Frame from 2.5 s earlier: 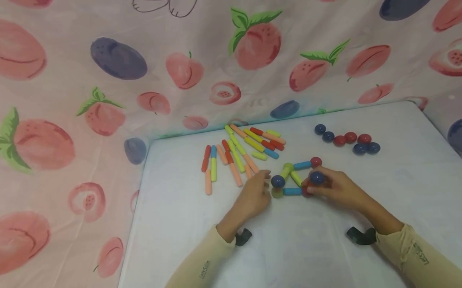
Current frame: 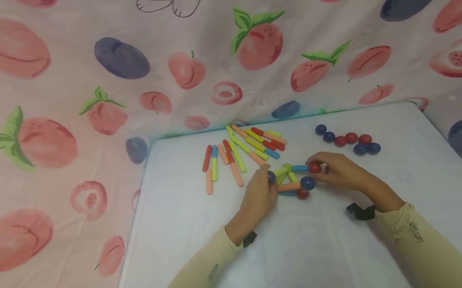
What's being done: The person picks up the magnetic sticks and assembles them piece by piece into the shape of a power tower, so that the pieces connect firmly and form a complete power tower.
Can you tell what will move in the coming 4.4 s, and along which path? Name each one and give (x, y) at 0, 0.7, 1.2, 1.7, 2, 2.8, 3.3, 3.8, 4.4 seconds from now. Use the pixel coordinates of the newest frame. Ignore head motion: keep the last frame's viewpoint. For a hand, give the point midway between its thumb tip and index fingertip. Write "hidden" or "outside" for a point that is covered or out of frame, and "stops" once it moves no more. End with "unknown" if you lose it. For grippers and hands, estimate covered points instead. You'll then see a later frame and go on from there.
long peach stick: (289, 187) (291, 188) (289, 188) (291, 187) (288, 183) (279, 174) (279, 176) hidden hidden
long peach stick: (237, 174) (237, 174) (237, 174) (237, 174) (237, 174) (233, 168) (261, 175) (300, 185) (296, 187)
short red stick: (230, 157) (230, 157) (230, 157) (230, 157) (230, 157) (230, 157) (236, 170) stops
short red stick: (227, 146) (227, 146) (227, 146) (227, 146) (227, 146) (227, 146) (232, 158) stops
left hand: (273, 173) (279, 169) (280, 166) (298, 193) (289, 190) (238, 172) (241, 180) (296, 186) (289, 189)
right hand: (311, 171) (299, 159) (309, 162) (306, 172) (306, 185) (302, 192) stops

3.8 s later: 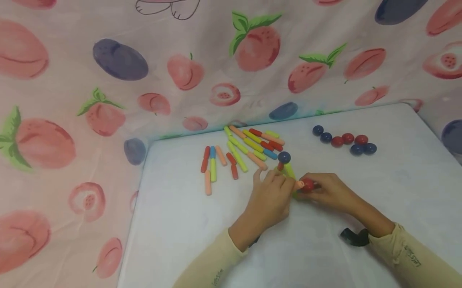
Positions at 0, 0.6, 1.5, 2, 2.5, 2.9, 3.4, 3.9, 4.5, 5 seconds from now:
long peach stick: hidden hidden (276, 174) (282, 180) (281, 181) (281, 181) (279, 183) (279, 182) (281, 186) (282, 190)
long peach stick: (298, 185) (294, 187) (281, 191) (294, 194) (294, 195) (295, 195) (295, 194) (294, 193) (295, 192) hidden
short red stick: (235, 171) (235, 171) (235, 171) (235, 171) (235, 171) (235, 171) (250, 174) (268, 179) (293, 184) (293, 190)
left hand: (294, 186) (287, 189) (269, 193) (279, 198) (273, 207) (273, 199) (251, 177) (239, 181) (291, 184) (291, 197)
right hand: (299, 191) (297, 193) (304, 176) (293, 172) (306, 186) (303, 194) (303, 191) (304, 190) stops

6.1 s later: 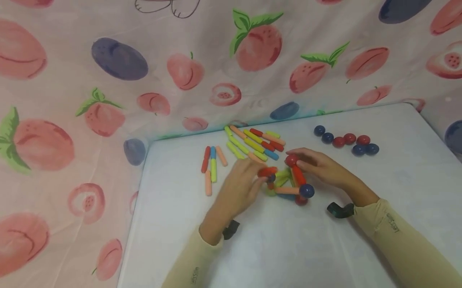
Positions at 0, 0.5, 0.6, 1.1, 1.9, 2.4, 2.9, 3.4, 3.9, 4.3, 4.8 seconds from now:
magnetic stick-and-ball tower: (290, 182) (295, 182) (296, 182) (297, 187) (299, 189) (302, 185) (295, 174) (297, 176) (292, 180) (292, 181) (295, 187)
short red stick: (298, 175) (298, 175) (299, 175) (295, 177) (297, 175) (295, 175) (284, 168) (283, 170) (281, 172) (282, 174) (292, 191)
short red stick: (267, 172) (292, 187) (296, 189) (308, 190) (311, 182) (311, 177) (296, 169) (300, 171) (298, 170) (298, 170) (291, 173)
short red stick: (204, 166) (204, 166) (204, 166) (204, 166) (205, 164) hidden hidden hidden (296, 185) (298, 186) (307, 183)
short red stick: (207, 152) (207, 152) (207, 152) (207, 152) (207, 152) (213, 159) stops
left hand: (265, 174) (286, 187) (289, 188) (305, 205) (205, 158) (210, 165) (305, 185) (303, 184) (291, 189) (293, 194) (254, 175)
right hand: (293, 159) (306, 191) (308, 192) (311, 178) (309, 202) (316, 197) (302, 184) (304, 181) (306, 186) (309, 180) (306, 167)

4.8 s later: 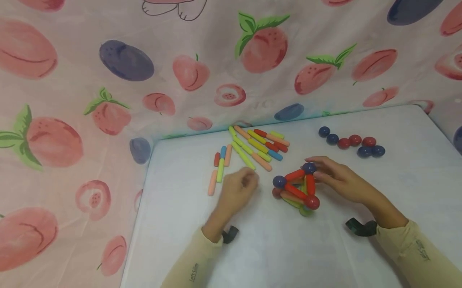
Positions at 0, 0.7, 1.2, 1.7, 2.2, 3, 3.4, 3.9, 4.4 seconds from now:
short red stick: (295, 193) (293, 197) (299, 195) (297, 192) (311, 190) (305, 178) (303, 173) (302, 175) (304, 169)
short red stick: (295, 176) (288, 180) (286, 182) (283, 177) (291, 189) (294, 189) (294, 186) (299, 191) (315, 181)
short red stick: (310, 185) (306, 186) (305, 181) (299, 177) (301, 177) (288, 174) (285, 171) (287, 174) (296, 183)
short red stick: (217, 158) (219, 159) (241, 169) (280, 186) (306, 199) (315, 187) (315, 180) (318, 181) (324, 163)
short blue stick: (223, 152) (223, 152) (223, 152) (223, 152) (223, 152) (227, 154) (271, 174) (284, 185) (309, 191)
long yellow stick: (220, 170) (220, 170) (220, 170) (220, 170) (220, 170) (235, 176) (231, 174) stops
left hand: (257, 175) (222, 162) (218, 158) (282, 187) (252, 166) (225, 154) (274, 175) (288, 190) (279, 186)
right hand: (310, 168) (301, 194) (304, 190) (304, 186) (310, 178) (308, 191) (308, 196) (312, 196) (320, 178)

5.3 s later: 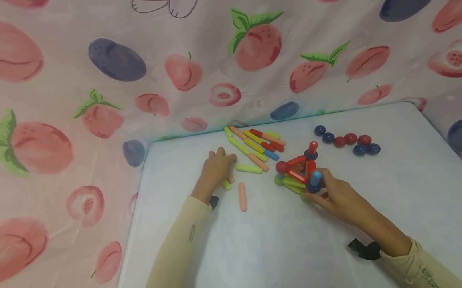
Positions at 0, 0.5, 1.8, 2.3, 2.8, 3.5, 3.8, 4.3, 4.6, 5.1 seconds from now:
magnetic stick-and-ball tower: (299, 173) (299, 176) (304, 201) (298, 196) (299, 186) (309, 198) (309, 199) (301, 196) (300, 190) (309, 202)
short red stick: (296, 162) (292, 167) (295, 202) (294, 203) (303, 192) (319, 200) (319, 201) (308, 192) (305, 185) (309, 192)
short red stick: (310, 169) (308, 171) (305, 188) (293, 185) (286, 177) (301, 202) (301, 203) (298, 207) (303, 200) (318, 209)
short red stick: (296, 176) (298, 182) (316, 202) (309, 194) (302, 177) (306, 186) (305, 187) (291, 186) (288, 184) (296, 201)
short red stick: (313, 147) (306, 150) (289, 181) (280, 185) (288, 193) (321, 213) (322, 213) (318, 205) (322, 190) (332, 194)
short blue stick: (315, 178) (318, 181) (328, 184) (311, 172) (288, 159) (290, 183) (291, 184) (283, 197) (287, 199) (307, 217)
short yellow stick: (251, 155) (263, 160) (310, 214) (314, 207) (319, 182) (328, 178) (328, 179) (304, 170) (292, 165) (292, 183)
dark blue ball: (373, 149) (373, 149) hidden (374, 152) (326, 174) (335, 168) (336, 169) (307, 160) (294, 155) (292, 173)
dark blue ball: (359, 150) (359, 150) (359, 150) (359, 150) (359, 150) (359, 150) (359, 150) (352, 155) (332, 182) (338, 186)
red ball: (365, 140) (365, 140) (365, 140) (365, 140) (365, 140) (358, 141) (350, 129) stops
left hand: (234, 164) (270, 163) (283, 195) (291, 193) (298, 196) (297, 213) (295, 194) (292, 200) (295, 199) (305, 225)

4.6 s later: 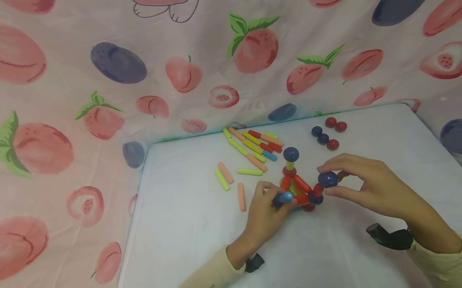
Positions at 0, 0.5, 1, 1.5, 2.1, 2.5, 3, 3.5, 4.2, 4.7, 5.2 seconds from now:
magnetic stick-and-ball tower: (298, 190) (307, 201) (310, 207) (292, 181) (297, 176) (297, 174) (293, 174) (301, 173) (302, 170) (297, 173) hidden
short red stick: (302, 184) (307, 192) (309, 196) (284, 175) (284, 172) (285, 170) (285, 167) hidden hidden hidden hidden
short red stick: (300, 199) (315, 207) (321, 210) (299, 177) (299, 171) (300, 169) (300, 167) (303, 171) (300, 169) (298, 168) hidden
short red stick: (286, 183) (294, 200) (302, 211) (292, 189) (302, 185) (296, 182) (292, 180) (298, 180) hidden hidden hidden
short red stick: (319, 189) (329, 193) (331, 193) (291, 157) (283, 157) (288, 151) (290, 149) (290, 148) (291, 149) (287, 154) hidden
short blue stick: (285, 198) (305, 215) (317, 224) (311, 184) (317, 173) (316, 175) (314, 175) (313, 174) hidden hidden hidden
long peach stick: (242, 197) (242, 197) (242, 197) (242, 197) (242, 197) (242, 197) (273, 178) (304, 158) (306, 170) (304, 176) hidden
short yellow stick: (290, 165) (289, 182) (281, 184) (273, 186) (274, 183) (275, 180) (276, 177) hidden hidden hidden hidden
dark blue ball: (291, 154) (290, 172) (291, 184) (271, 177) (288, 184) (280, 175) (276, 168) hidden hidden (282, 179) hidden
dark blue ball: (328, 179) (334, 184) (337, 184) (291, 147) (286, 149) (290, 142) (292, 140) (291, 140) (292, 139) (289, 144) hidden
red ball: (332, 144) (332, 144) (333, 144) (338, 146) (324, 162) (321, 165) (319, 166) (319, 165) (319, 167) (324, 164) hidden
left hand: (293, 198) (303, 223) (299, 199) (289, 187) (293, 189) (286, 184) (250, 194) (296, 162) (301, 169) (288, 190) unknown
right hand: (324, 184) (334, 166) (331, 146) (335, 148) (320, 167) (318, 169) (315, 170) (314, 168) (313, 170) (313, 176) (336, 157)

